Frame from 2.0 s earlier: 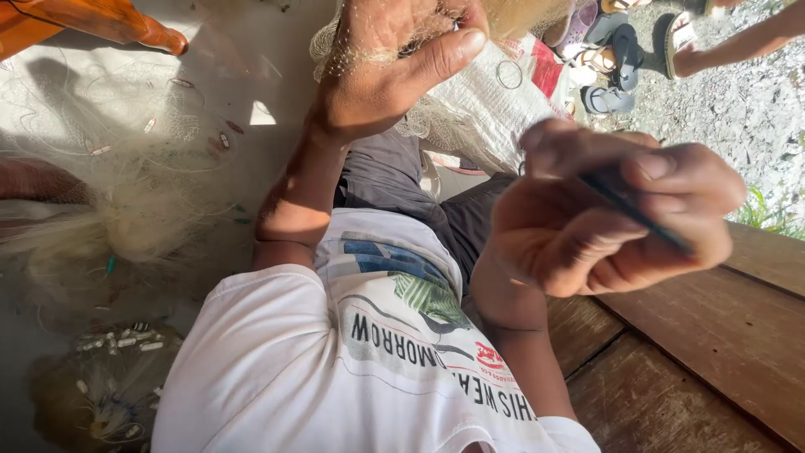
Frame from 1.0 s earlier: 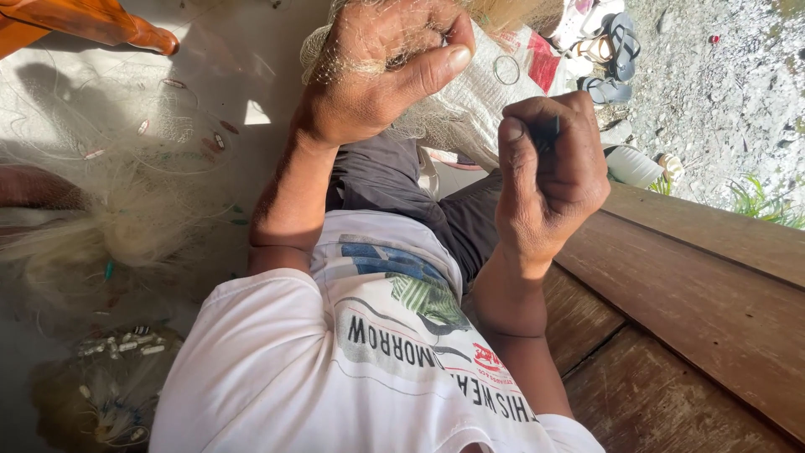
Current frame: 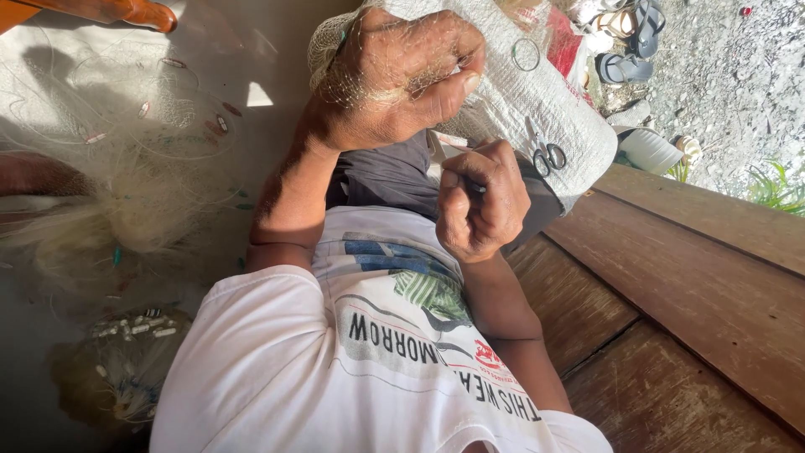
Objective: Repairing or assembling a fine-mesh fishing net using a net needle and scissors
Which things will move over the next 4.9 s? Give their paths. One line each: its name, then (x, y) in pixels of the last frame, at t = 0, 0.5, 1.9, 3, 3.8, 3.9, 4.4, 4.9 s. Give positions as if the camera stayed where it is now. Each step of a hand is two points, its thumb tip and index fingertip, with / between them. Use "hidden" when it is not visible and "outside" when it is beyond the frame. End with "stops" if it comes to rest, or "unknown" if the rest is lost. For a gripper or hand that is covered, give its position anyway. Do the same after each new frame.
black net needle: (477, 189) (505, 165) (651, 174) outside outside outside outside outside
small black-handled scissors: (545, 151) (545, 151) hidden hidden (530, 163) (528, 162) (552, 165) (525, 124)
fine-mesh fishing net: (377, 82) (406, 26) outside (380, 19) (386, 8) (377, 8) (400, 20) (420, 38)
left hand: (467, 82)/(470, 74) (449, 63)/(449, 56) (436, 35)/(453, 3) (441, 52)/(424, 70) (420, 20)/(456, 26) (415, 21)/(448, 29) (447, 51)/(471, 59) (495, 102)/(511, 76)
right hand: (452, 177)/(448, 167) (484, 148)/(472, 152) (659, 188)/(762, 134) (434, 15)/outside (528, 169)/(537, 157) (531, 175)/(542, 148) (521, 181)/(568, 147) (463, 147)/(541, 94)

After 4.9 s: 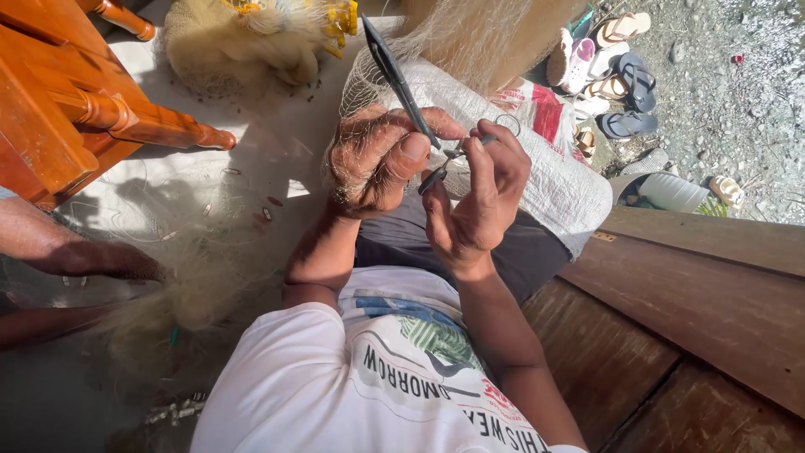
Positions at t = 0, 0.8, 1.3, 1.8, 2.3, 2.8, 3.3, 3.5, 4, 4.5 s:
black net needle: (399, 82) (409, 101) (414, 105) (415, 100) (384, 62) (354, 35) (362, 43) (399, 50) (439, 30) (652, 173)
small black-handled scissors: (450, 159) (459, 164) (464, 162) (465, 160) (512, 166) (574, 221) (554, 194) (547, 192) stops
fine-mesh fishing net: (371, 113) (376, 120) (385, 117) (385, 117) (381, 103) (387, 83) (391, 88) (395, 96) (381, 81) (375, 83)
left hand: (432, 147)/(443, 128) (441, 150)/(460, 134) (437, 146)/(461, 133) (445, 150)/(466, 130) (422, 117)/(449, 105) (392, 97)/(415, 85) (395, 98)/(413, 90) (417, 99)/(437, 90) (416, 96)/(427, 72) (386, 69)/(403, 65)
right hand: (423, 184)/(468, 138) (440, 179)/(478, 141) (448, 174)/(482, 141) (446, 168)/(480, 138) (478, 169)/(519, 140) (566, 226)/(577, 214) (554, 202)/(556, 198) (575, 193)/(593, 181) (416, 53)/(434, 19) (662, 182)/(650, 171)

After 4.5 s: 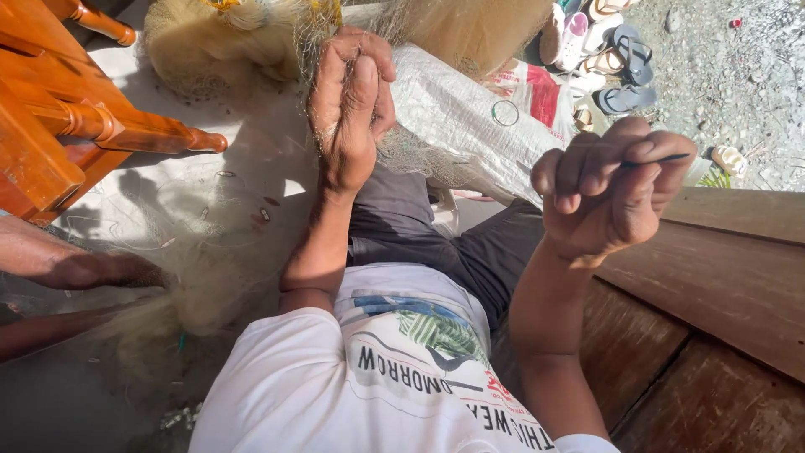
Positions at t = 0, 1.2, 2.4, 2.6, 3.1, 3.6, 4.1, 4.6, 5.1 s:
black net needle: (644, 161) (593, 136) (455, 111) (430, 111) (625, 139) (459, 69) (467, 120) (457, 142) (514, 163)
fine-mesh fishing net: (358, 82) (350, 111) (361, 110) (364, 112) (366, 111) (354, 115) stops
left hand: (369, 67)/(386, 62) (415, 113)/(400, 104) (425, 125)/(412, 94) (423, 132)/(419, 93) (431, 122)/(413, 97) (420, 122)/(404, 98) stops
right hand: (655, 170)/(642, 160) (595, 218)/(580, 188) (441, 114)/(461, 79) (428, 128)/(434, 90) (614, 145)/(622, 123) (447, 70)/(439, 67) (461, 124)/(454, 117) (454, 199)/(439, 163) (499, 196)/(502, 132)

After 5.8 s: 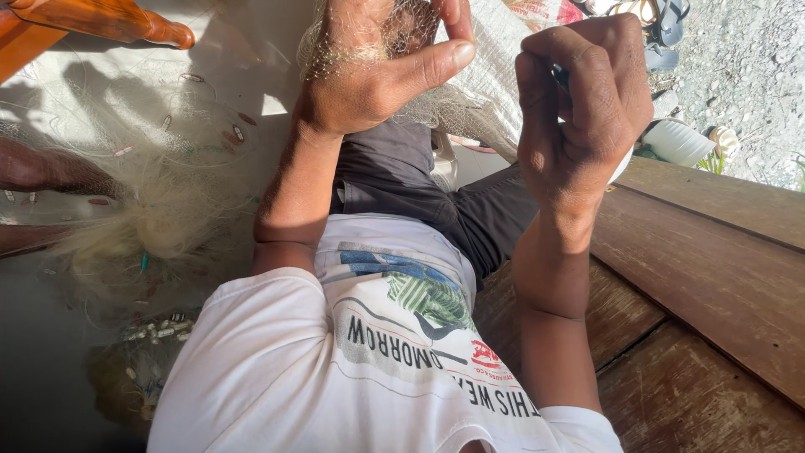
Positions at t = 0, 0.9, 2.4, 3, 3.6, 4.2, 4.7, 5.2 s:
black net needle: (560, 76) hidden (596, 115) (610, 115) (550, 106) (515, 77) (606, 53) (533, 15)
fine-mesh fishing net: (377, 48) (384, 48) outside (428, 16) (414, 9) (404, 44) (369, 13) (358, 21)
left hand: (464, 53)/(456, 30) (462, 60)/(457, 40) (525, 17)/(529, 2) (499, 47)/(503, 27) (483, 30)/(486, 18) (504, 49)/(491, 39) (441, 32)/(453, 21) (433, 47)/(444, 28)
right hand: (521, 46)/(524, 45) (495, 79)/(496, 74) (556, 93)/(558, 79) (563, 94)/(569, 80) (513, 96)/(511, 75) (485, 72)/(476, 55) (602, 62)/outside (494, 13)/outside

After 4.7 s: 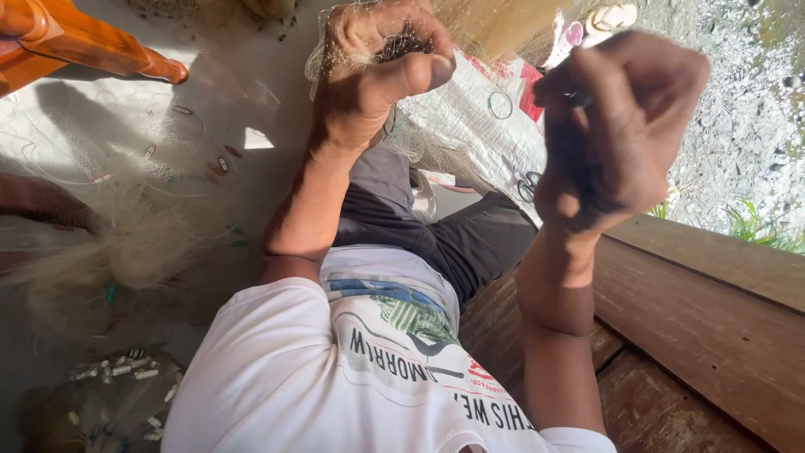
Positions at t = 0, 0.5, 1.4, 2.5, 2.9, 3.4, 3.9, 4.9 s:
black net needle: (572, 98) (513, 66) (509, 38) (477, 70) (476, 70) (474, 70) (474, 65) (505, 118)
left hand: (438, 73)/(447, 66) (432, 85)/(442, 71) (448, 90)/(456, 69) (443, 79)/(443, 61) (444, 79)/(446, 66) (446, 80)/(448, 65) (458, 80)/(453, 64) (460, 57)/(466, 47)
right hand: (569, 105)/(572, 55) (480, 63)/(467, 42) (447, 98)/(452, 75) (472, 66)/(486, 68) (468, 66)/(481, 69) (472, 70)/(484, 70) (467, 84)/(478, 40) (534, 89)/(529, 65)

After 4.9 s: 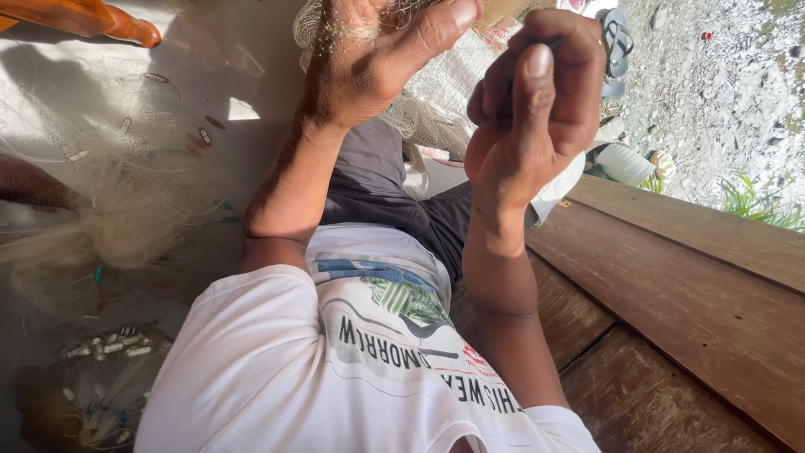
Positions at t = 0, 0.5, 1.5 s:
black net needle: (509, 91) (545, 47) (554, 50)
fine-mesh fishing net: (365, 25) (372, 28) (377, 52)
left hand: (458, 17)/(466, 5) (461, 16)/(468, 6) outside/(429, 43)
right hand: (544, 56)/(539, 26) (523, 11)/(518, 3) (512, 25)/(510, 9)

